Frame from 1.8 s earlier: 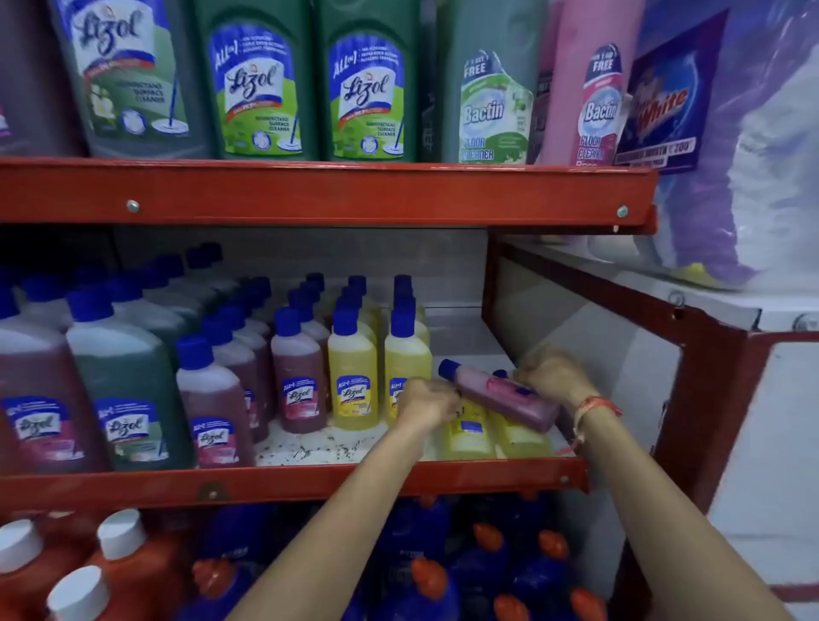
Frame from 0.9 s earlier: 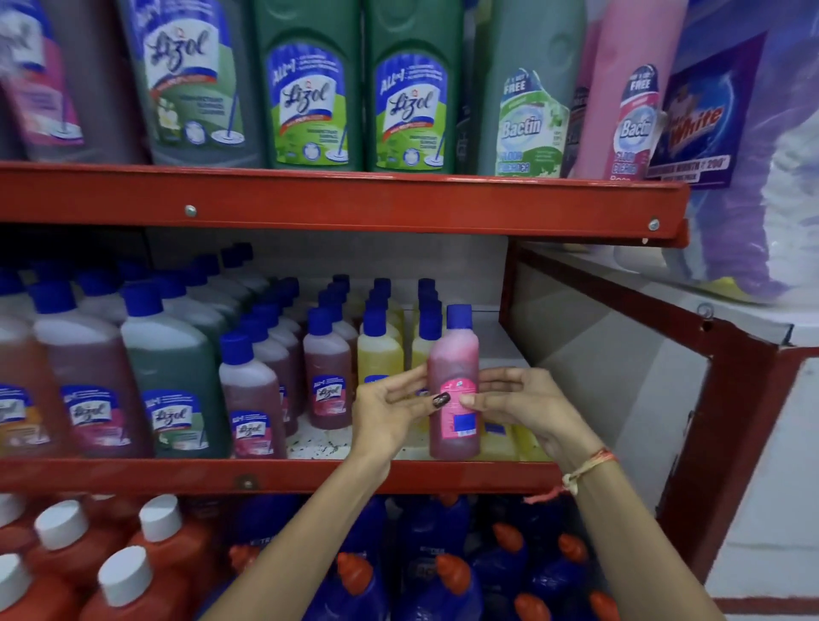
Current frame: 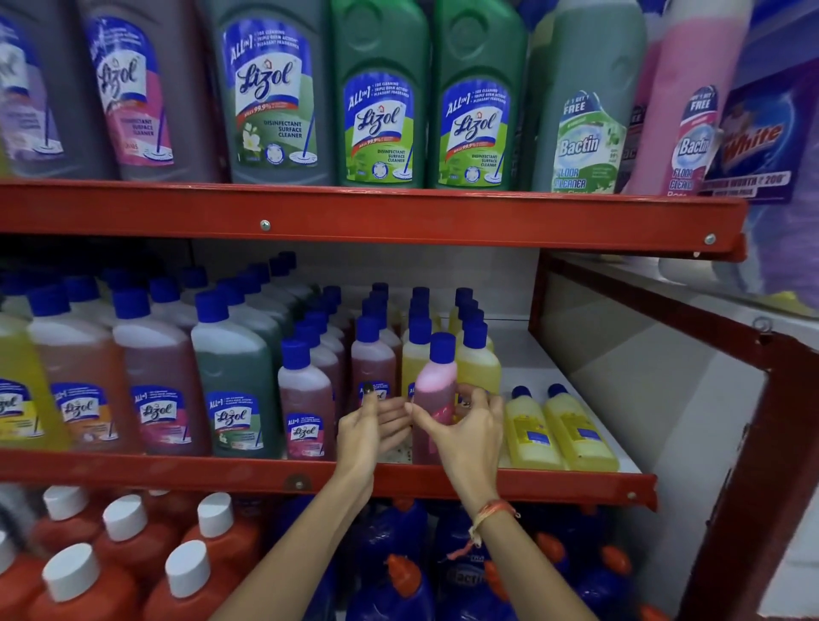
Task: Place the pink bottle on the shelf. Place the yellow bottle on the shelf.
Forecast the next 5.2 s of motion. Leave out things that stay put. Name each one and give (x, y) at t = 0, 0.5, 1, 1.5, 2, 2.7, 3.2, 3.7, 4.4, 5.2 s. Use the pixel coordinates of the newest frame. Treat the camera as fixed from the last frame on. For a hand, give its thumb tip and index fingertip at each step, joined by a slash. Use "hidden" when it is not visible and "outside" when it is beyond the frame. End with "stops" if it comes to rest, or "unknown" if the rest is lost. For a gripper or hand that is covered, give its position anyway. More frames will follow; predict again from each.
small pink Lizol bottle with blue cap: (435, 399) (434, 405) (421, 408) (386, 406) stops
small yellow Lizol bottle with blue cap: (529, 431) (529, 431) (529, 431) (529, 431) (529, 431) (523, 406) (530, 404) (514, 408) (455, 407) (455, 407)
left hand: (376, 392)/(406, 402) (386, 396)/(412, 400) (381, 408)/(407, 411) (347, 430)/(374, 447) (492, 430)/(491, 447) (526, 456)/(504, 430) (500, 456)/(506, 434) (484, 450)/(492, 420) (431, 454)/(430, 423) (571, 431)/(561, 443)
right hand: (406, 404)/(451, 389) (432, 431)/(442, 394) (427, 444)/(437, 418) (400, 445)/(408, 420) (576, 426)/(563, 413) (543, 437)/(551, 424) (510, 426)/(539, 406) (516, 442)/(520, 414) (459, 440)/(459, 411) (572, 428)/(604, 441)

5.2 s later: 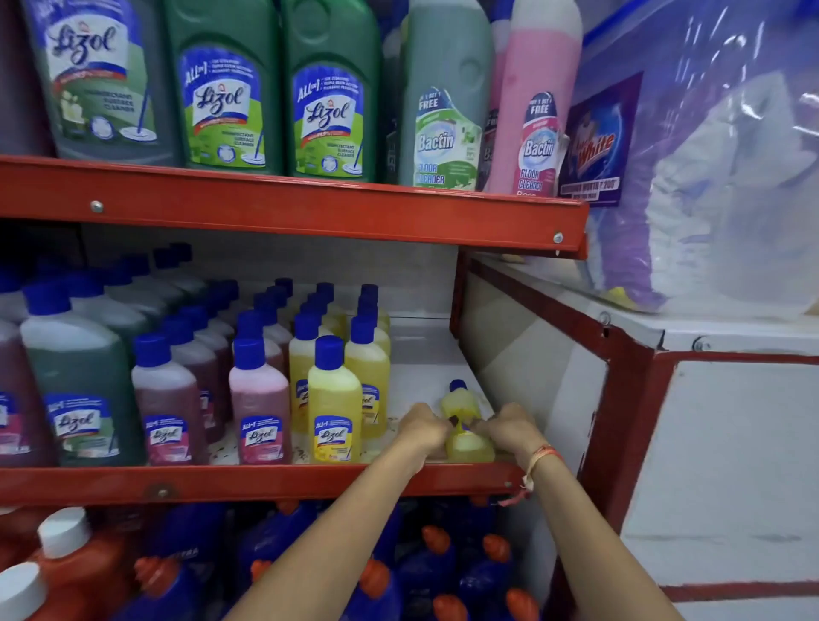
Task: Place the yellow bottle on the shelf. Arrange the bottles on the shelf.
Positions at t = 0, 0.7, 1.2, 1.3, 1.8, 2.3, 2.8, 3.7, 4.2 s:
small pink Lizol bottle with blue cap: (260, 406) (260, 406) (260, 406) (260, 406) (260, 406) (260, 406) (261, 405) (233, 405) (233, 405)
small yellow Lizol bottle with blue cap: (466, 424) (435, 398) (444, 399) (442, 401) (425, 404) (418, 406) stops
left hand: (457, 425)/(447, 437) (428, 420)/(424, 411) (398, 398)/(429, 410) (398, 400)/(426, 407) (387, 409)/(422, 422) (308, 440)/(341, 440) (188, 450)/(229, 429) (170, 449)/(209, 439) (261, 424)/(302, 423)
right hand: (460, 422)/(487, 433) (448, 416)/(446, 404) (426, 426)/(448, 393) (436, 433)/(451, 404) (421, 433)/(427, 410) (421, 424)/(452, 391) (264, 463)/(295, 427) (252, 450)/(254, 430) (347, 454)/(361, 434)

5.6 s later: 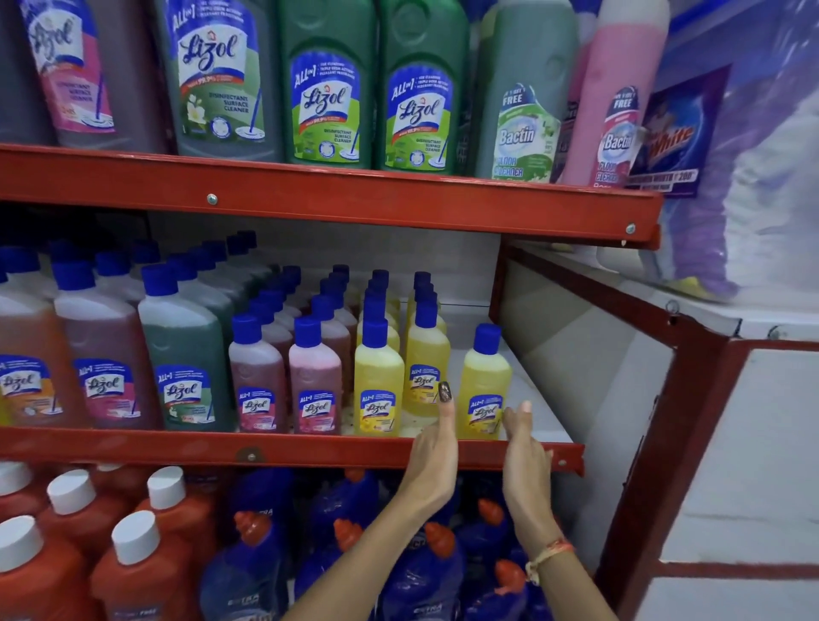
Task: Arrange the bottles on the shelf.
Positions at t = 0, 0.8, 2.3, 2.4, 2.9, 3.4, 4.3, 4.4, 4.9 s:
small yellow Lizol bottle with blue cap: (482, 385) (435, 383) stops
left hand: (450, 389)/(479, 393) (410, 389)/(445, 408) (337, 410)/(368, 402) (332, 410)/(364, 407) (332, 403)/(367, 416) (332, 403)/(369, 402) (337, 392)/(374, 413) (337, 391)/(376, 413) (300, 410)/(336, 407)
right hand: (530, 399)/(478, 403) (474, 397)/(432, 434) (386, 419)/(385, 413) (386, 416)/(375, 414) (395, 413)/(369, 435) (390, 408)/(368, 418) (391, 409)/(371, 437) (392, 409)/(372, 437) (382, 416)/(371, 414)

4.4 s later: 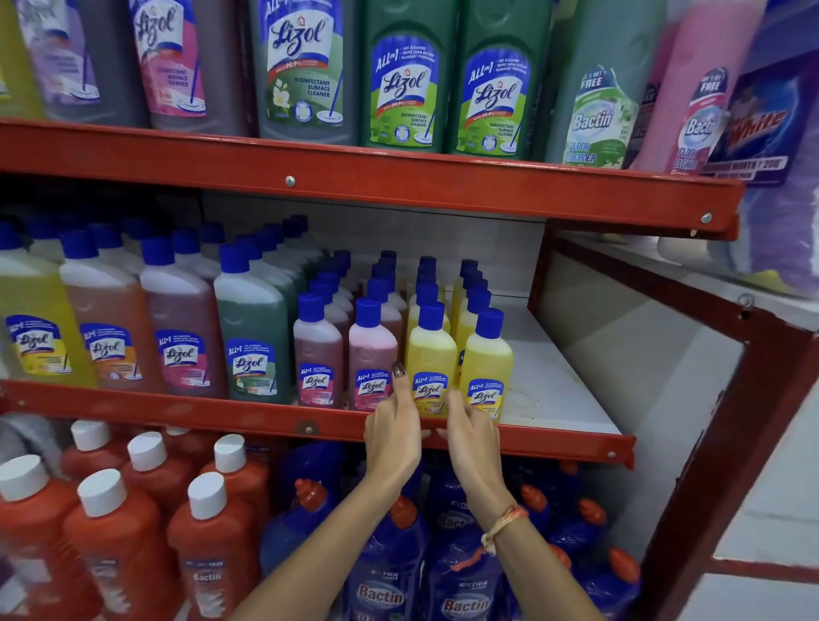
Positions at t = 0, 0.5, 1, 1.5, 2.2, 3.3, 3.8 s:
left hand: (398, 370)/(435, 393) (364, 386)/(396, 386) (269, 381)/(302, 383) (188, 379)/(214, 365) (115, 389)/(146, 360) (26, 361)/(76, 347) outside/(53, 343)
right hand: (449, 390)/(428, 416) (443, 396)/(429, 394) (321, 397)/(335, 379) (256, 401)/(274, 375) (183, 406)/(205, 367) (98, 391)/(137, 358) (86, 378)/(117, 352)

